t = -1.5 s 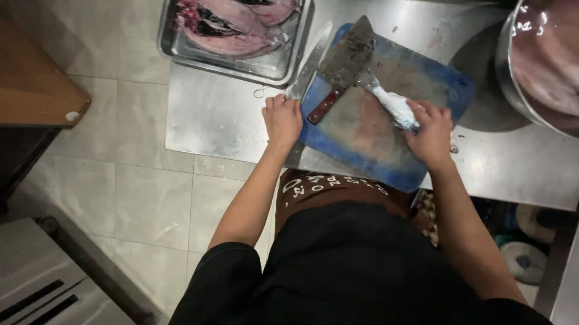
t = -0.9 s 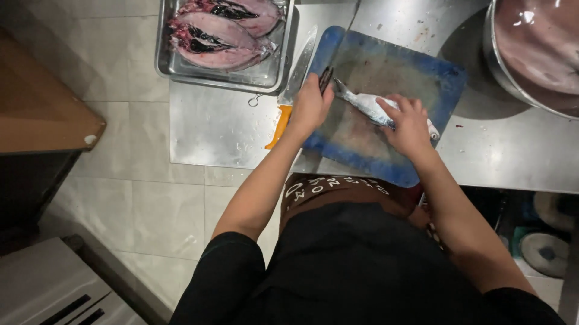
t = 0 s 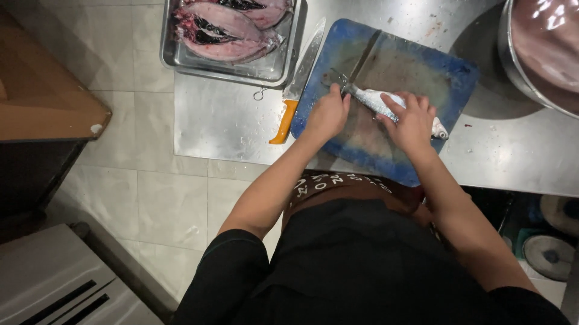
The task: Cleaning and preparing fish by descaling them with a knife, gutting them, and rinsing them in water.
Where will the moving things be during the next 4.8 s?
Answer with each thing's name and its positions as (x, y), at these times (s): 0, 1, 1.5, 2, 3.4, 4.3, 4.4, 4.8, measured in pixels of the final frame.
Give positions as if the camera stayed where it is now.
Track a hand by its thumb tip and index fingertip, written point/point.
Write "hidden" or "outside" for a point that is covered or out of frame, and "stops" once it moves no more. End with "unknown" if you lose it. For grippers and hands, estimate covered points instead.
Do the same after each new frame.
silver fish: (391, 107) (391, 112) (417, 105) (417, 105) (417, 105) (406, 89) (397, 95) (387, 100)
cleaver with dark red handle: (360, 63) (363, 65) (333, 82) (320, 81) (346, 62) stops
long knife with orange handle: (299, 79) (299, 79) (299, 79) (299, 79) (305, 74) (338, 69) (356, 69) (376, 80)
dark fish tail fin: hidden (338, 82) (349, 82) (339, 97) hidden hidden hidden hidden
left hand: (348, 96)/(338, 97) (348, 97)/(341, 97) (320, 124)/(314, 117) (312, 124)/(305, 114) (287, 100)/(283, 95) (337, 99)/(334, 81) (347, 97)/(349, 86) (362, 101)/(368, 68)
right hand: (380, 118)/(382, 97) (382, 125)/(384, 99) (357, 83)/(364, 63) (338, 113)/(343, 103) (452, 154)/(453, 160) (423, 76)/(450, 58) (418, 82)/(439, 65) (399, 85)/(418, 63)

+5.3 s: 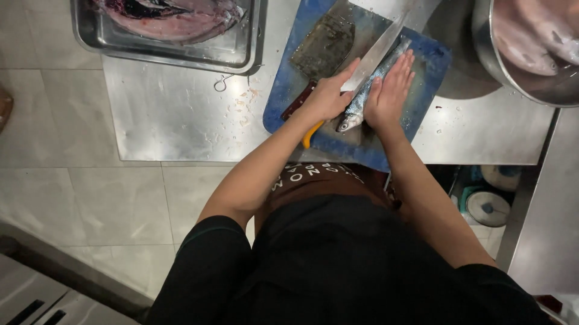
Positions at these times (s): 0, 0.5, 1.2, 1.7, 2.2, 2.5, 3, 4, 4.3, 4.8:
long knife with orange handle: (365, 70) (354, 87) (386, 41) (359, 72) (337, 102) (368, 62) (357, 75) (354, 76) (330, 106) (344, 85)
left hand: (352, 92)/(358, 58) (334, 119)/(339, 84) (375, 60)/(382, 27) (346, 92)/(354, 60) (318, 134)/(323, 102) (351, 97)/(357, 62) (346, 103)/(351, 67) (350, 96)/(356, 64) (320, 137)/(324, 101) (339, 109)/(345, 76)

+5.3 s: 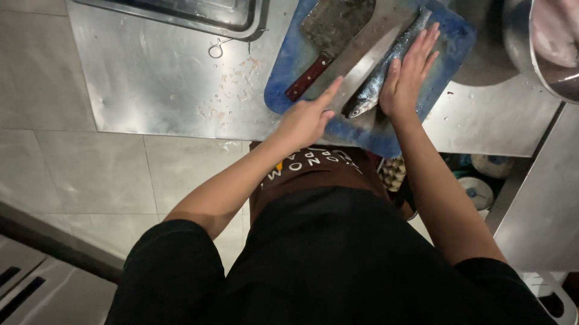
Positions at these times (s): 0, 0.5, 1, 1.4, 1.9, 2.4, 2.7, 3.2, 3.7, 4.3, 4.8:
silver fish: (384, 70) (384, 68) (386, 67) (385, 65) (389, 66) (393, 67) (399, 62) (396, 64) stops
long knife with orange handle: (351, 83) (358, 84) (390, 42) (379, 56) (403, 28) (417, 18) (410, 24) (414, 18) (426, 13) (424, 17) (398, 5)
left hand: (333, 116)/(337, 77) (341, 113)/(347, 75) (371, 73)/(383, 33) (356, 89)/(365, 52) (384, 57)/(396, 17) (407, 31)/outside (386, 58)/(400, 18) (398, 39)/outside (417, 21)/outside (409, 33)/outside (387, 14)/(382, 9)

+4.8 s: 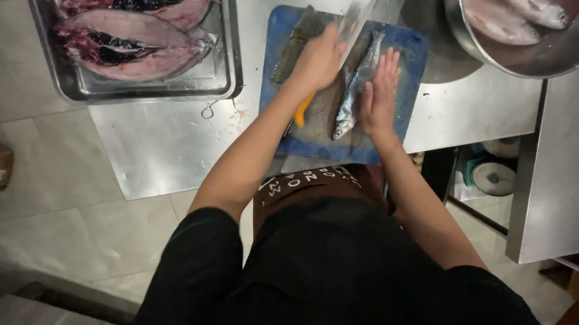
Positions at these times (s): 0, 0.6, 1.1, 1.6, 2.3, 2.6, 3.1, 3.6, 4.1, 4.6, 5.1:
silver fish: (358, 85) (353, 86) (352, 93) (351, 100) (348, 96) (348, 92) (331, 101) (324, 108) (325, 106) (323, 111) (327, 106)
long knife with orange handle: (348, 36) (332, 98) (335, 110) (328, 128) (339, 117) (338, 116) (312, 128) (293, 165) (281, 166) (284, 165) (289, 165)
left hand: (341, 45)/(336, 42) (319, 118)/(315, 116) (332, 130)/(327, 126) (325, 148)/(316, 144) (323, 140)/(327, 134) (318, 151)/(324, 140) (305, 157)/(301, 153) (281, 193)/(280, 190) (270, 184)/(272, 180) (275, 183)/(268, 185) (273, 195)/(282, 187)
right hand: (371, 80)/(386, 55) (357, 89)/(374, 63) (360, 90)/(377, 63) (364, 88)/(373, 68) (362, 84)/(376, 68) (364, 78)/(372, 62) (332, 89)/(349, 65) (328, 93)/(340, 64) (331, 89)/(339, 65) (330, 93)/(338, 68) (318, 95)/(349, 69)

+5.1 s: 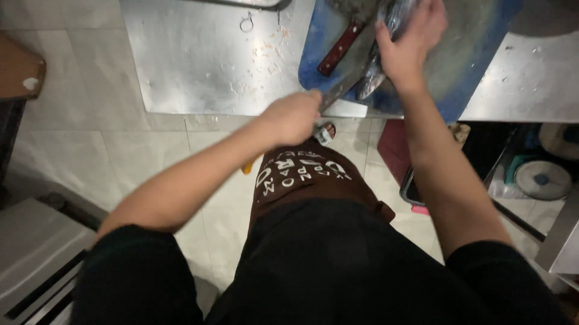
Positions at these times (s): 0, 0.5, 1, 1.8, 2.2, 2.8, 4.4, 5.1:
silver fish: (386, 41) (408, 42) (404, 42) (399, 45) (395, 48) (403, 45) (375, 53) (416, 2)
long knife with orange handle: (333, 94) (349, 95) (349, 92) (373, 85) (364, 96) (374, 73) (329, 114) (347, 23)
left hand: (307, 124)/(319, 119) (309, 127)/(321, 117) (307, 128)/(322, 116) (337, 116)/(344, 113) (332, 131)/(340, 112) (346, 100)/(354, 96) (306, 143)/(311, 144) (324, 81)/(330, 40)
right hand: (379, 24)/outside (411, 45)/(421, 30) (409, 47)/(413, 29) (402, 47)/(400, 30) (400, 48)/(416, 23) (399, 53)/(399, 44) (398, 29)/(403, 15) (413, 28)/(410, 24)

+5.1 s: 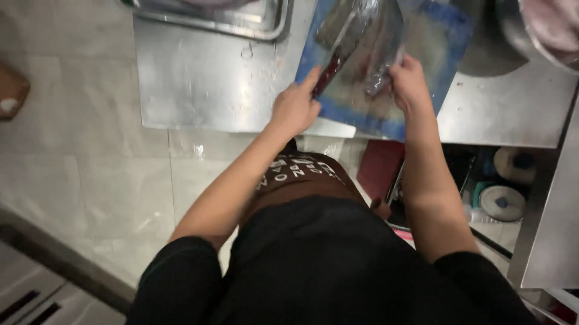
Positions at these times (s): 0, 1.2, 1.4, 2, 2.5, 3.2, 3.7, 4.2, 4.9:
silver fish: (385, 45) (412, 59) (414, 52) (398, 61) (396, 56) (396, 55) (396, 54) (395, 54) (390, 52)
long knife with orange handle: (332, 56) (373, 30) (373, 30) (367, 40) (378, 66) (382, 63) (373, 75) (379, 69) (374, 68)
left hand: (314, 100)/(319, 68) (395, 73)/(393, 57) (396, 73)/(395, 57) (345, 83)/(349, 64) (354, 99)/(363, 68) (343, 101)/(367, 67) (330, 116)/(359, 81) (354, 104)/(365, 75) (354, 105)/(362, 72)
right hand: (384, 65)/(382, 61) (409, 75)/(413, 55) (410, 75)/(413, 57) (406, 58)/(406, 42) (404, 53)/(401, 46) (403, 53)/(399, 44) (406, 52)/(400, 49) (408, 45)/(406, 46) (404, 45)/(400, 49)

